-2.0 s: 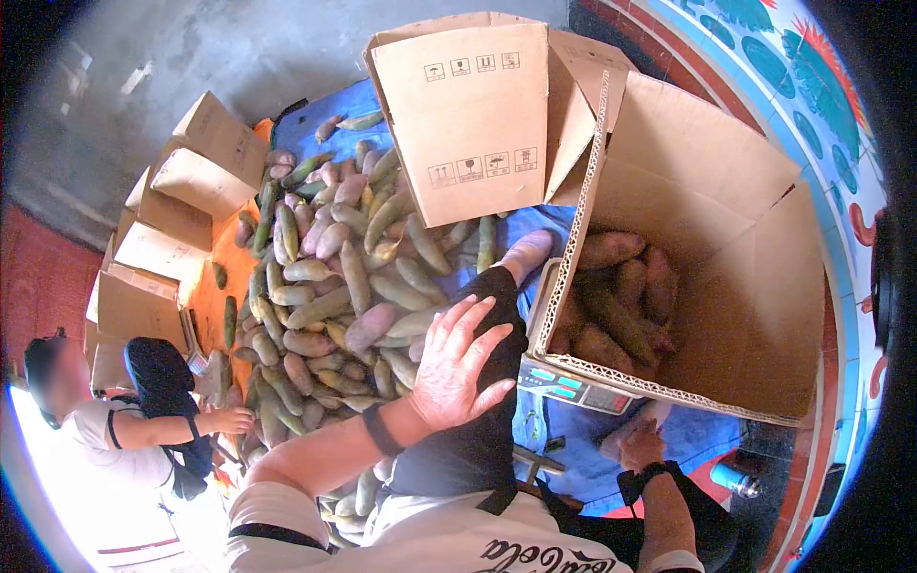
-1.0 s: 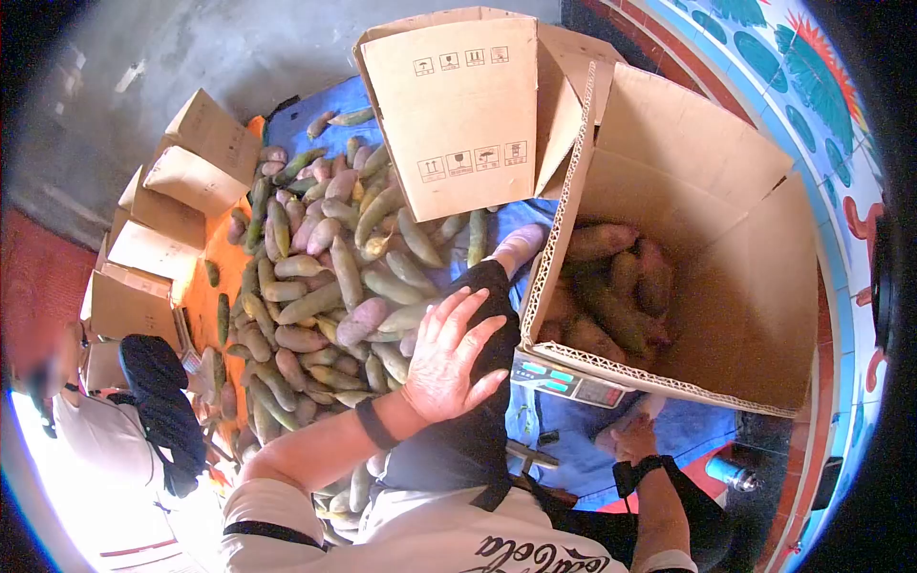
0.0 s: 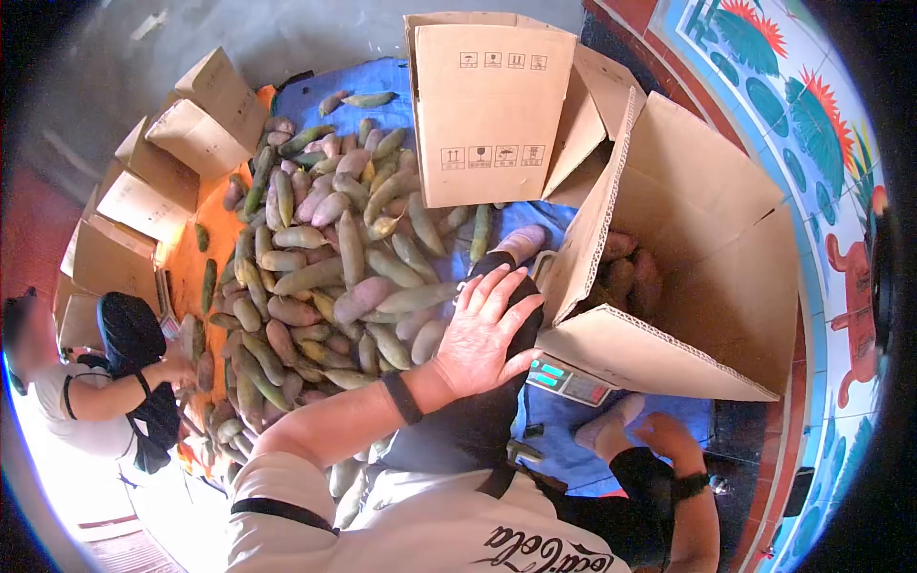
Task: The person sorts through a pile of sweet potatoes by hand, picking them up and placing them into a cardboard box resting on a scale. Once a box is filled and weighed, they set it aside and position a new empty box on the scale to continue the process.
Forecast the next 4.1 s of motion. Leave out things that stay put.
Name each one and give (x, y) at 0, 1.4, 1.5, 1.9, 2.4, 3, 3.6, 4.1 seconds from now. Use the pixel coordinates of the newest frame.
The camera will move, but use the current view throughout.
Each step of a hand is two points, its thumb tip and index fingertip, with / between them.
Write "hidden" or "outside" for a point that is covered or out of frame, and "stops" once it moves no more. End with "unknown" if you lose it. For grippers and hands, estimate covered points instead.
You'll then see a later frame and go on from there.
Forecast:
large purple sweet potato: (361, 299) (364, 297) (363, 301) (365, 310) (389, 328) (553, 216) (677, 300) hidden
left hand: (538, 353)/(537, 296) (364, 321)/(340, 306) (368, 329)/(346, 314) (383, 329)/(369, 328) (388, 333)/(387, 337) (527, 271)/(487, 199) (673, 323)/(697, 266) (662, 308)/(682, 269)
right hand: (637, 440)/(647, 435) (718, 412)/(719, 410) (716, 415)/(717, 412) (711, 416)/(713, 414) (707, 419)/(710, 418) (705, 428)/(710, 426) stops

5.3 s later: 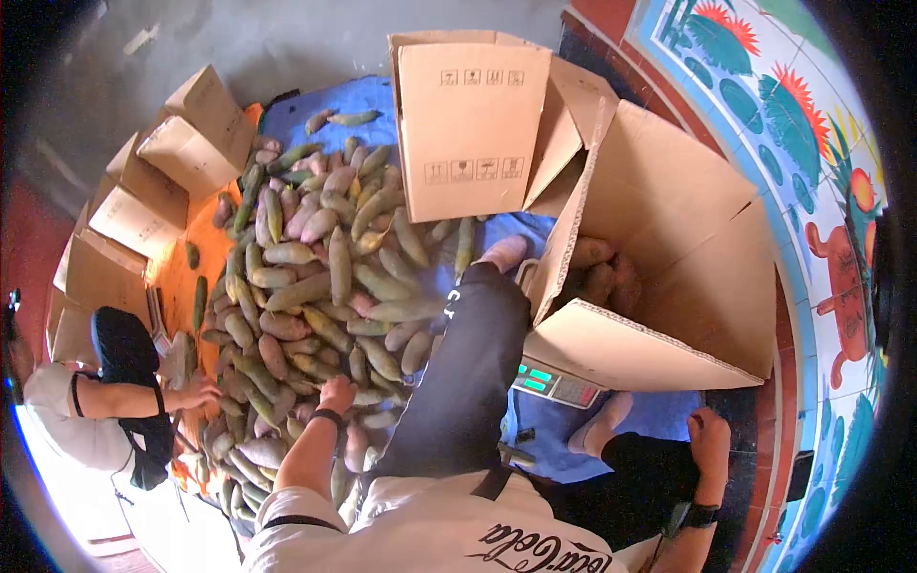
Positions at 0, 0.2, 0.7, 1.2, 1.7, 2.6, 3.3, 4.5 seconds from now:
brownish sweet potato: hidden hidden hidden hidden hidden (337, 361) (609, 292) (609, 292)
left hand: (354, 390)/(345, 387) (357, 400)/(344, 391) (371, 408)/(365, 391) (326, 425)/(312, 408) (303, 421)/(303, 409) (344, 370)/(320, 356) (575, 263)/(584, 230) (327, 427)/(305, 407)

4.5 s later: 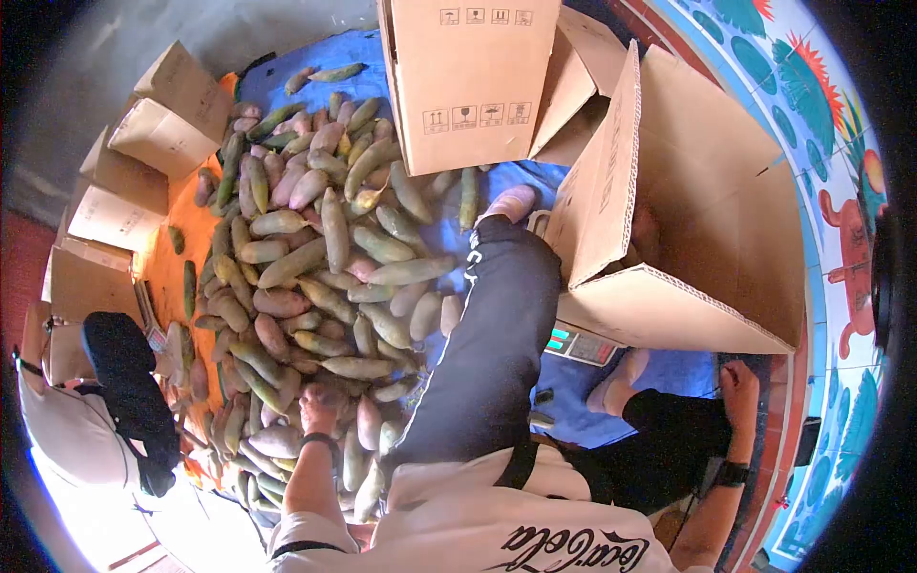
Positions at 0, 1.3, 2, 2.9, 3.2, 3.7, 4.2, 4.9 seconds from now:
plump pink sweet potato: (324, 400) (354, 365) (568, 162) (670, 273) (670, 273) (670, 273) hidden hidden
left hand: (338, 407)/(312, 388) (350, 364)/(361, 363) (736, 266)/(694, 135) (400, 306)/(394, 292) (361, 357)/(357, 351) (418, 287)/(420, 275) (497, 227)/(496, 223) (637, 152)/(612, 144)
right hand: (727, 371)/(727, 371) (728, 361)/(730, 354) (730, 369)/(730, 368) (732, 378)/(734, 377) (731, 377)/(733, 375) (751, 356)/(753, 349) (781, 380)/(778, 378) (795, 266)/(787, 272)

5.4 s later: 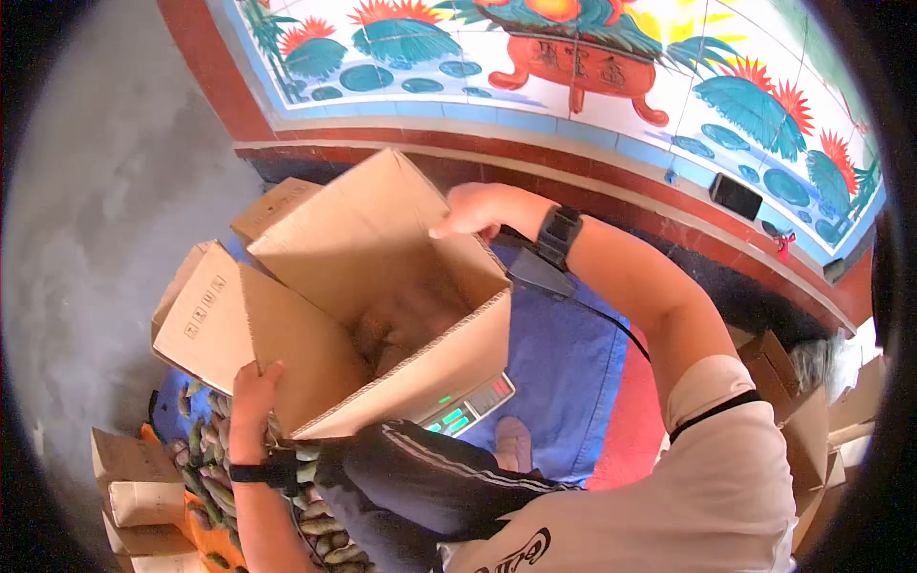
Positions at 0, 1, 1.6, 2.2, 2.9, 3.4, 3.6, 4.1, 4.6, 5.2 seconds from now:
open cardboard box: (375, 301) (530, 308) (668, 397) (672, 379) (686, 375) stops
open cardboard box marked 2: (805, 444) (805, 444) (805, 444) (805, 444) (805, 444) (805, 444) (805, 444) (805, 444) (789, 468) (803, 473)
left hand: (276, 366)/(276, 369) (387, 346)/(381, 344) (608, 427)/(596, 434) (434, 364)/(432, 366) (368, 410)/(357, 386) (364, 422)/(348, 395) (366, 419)/(352, 390) (373, 420)/(356, 391) (369, 422)/(352, 400) (361, 413)/(347, 398)
right hand: (436, 232)/(456, 228) (670, 301)/(670, 306) (754, 382)/(757, 379) (764, 350)/(766, 352) (635, 304)/(634, 300) (600, 355)/(605, 346) (709, 328)/(715, 312) (795, 408)/(794, 412) (771, 413)/(772, 410) (823, 423)/(823, 424)

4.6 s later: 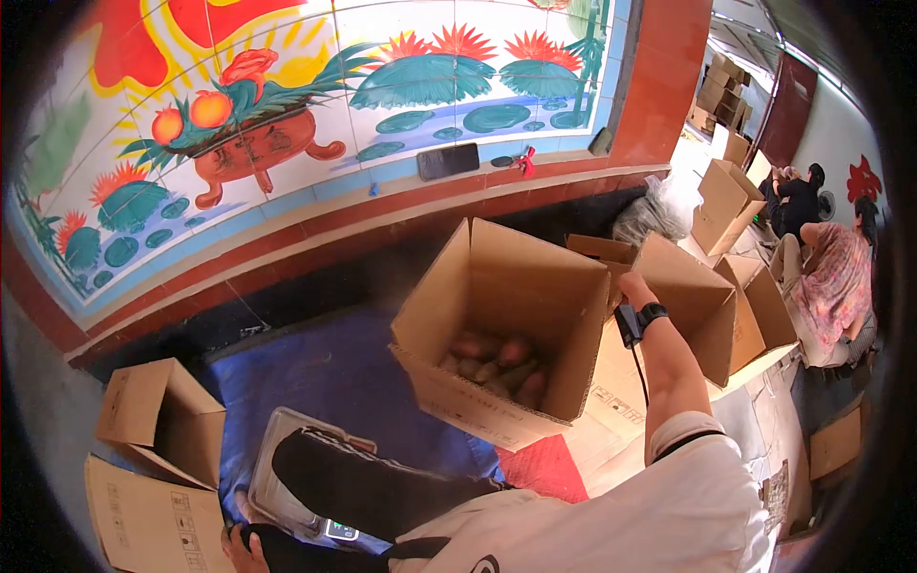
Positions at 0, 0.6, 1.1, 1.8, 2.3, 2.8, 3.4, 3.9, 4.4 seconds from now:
open cardboard box marked 2: (673, 315) (687, 312) (717, 172) (76, 410) (145, 425) (207, 392) (204, 397) (199, 414) (196, 431)
left hand: (253, 535)/(235, 526) (249, 533)/(236, 527) (254, 542)/(235, 532) (257, 559)/(233, 550) outside/(227, 565) outside/(228, 561) stops
right hand: (619, 292)/(618, 289) (675, 258)/(677, 257) (721, 138)/(718, 130) (386, 51)/(380, 10) (161, 370)/(156, 360) (173, 460)/(176, 456) (197, 501)/(209, 480) (246, 458)/(223, 425) (217, 502)/(214, 486)

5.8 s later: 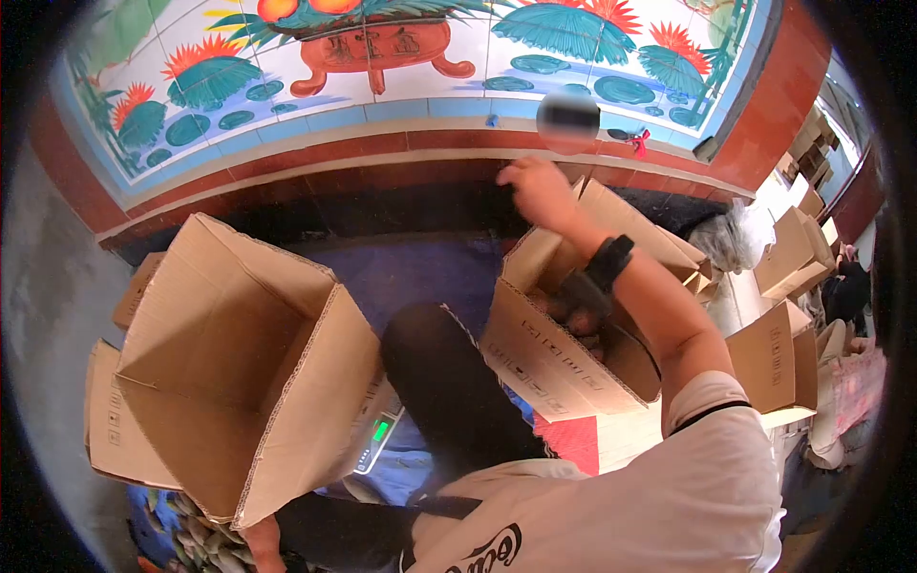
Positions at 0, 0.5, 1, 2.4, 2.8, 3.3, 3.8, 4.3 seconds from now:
open cardboard box: (580, 315) (580, 315) (585, 304) (650, 334) (655, 324) (626, 371) stops
right hand: (521, 191)/(507, 183) (587, 206)/(575, 183) (558, 223)/(546, 207) (707, 270)/(705, 265) (718, 266)/(716, 261) (557, 208)/(556, 202) (393, 280)/(396, 278) (366, 302)/(355, 282)

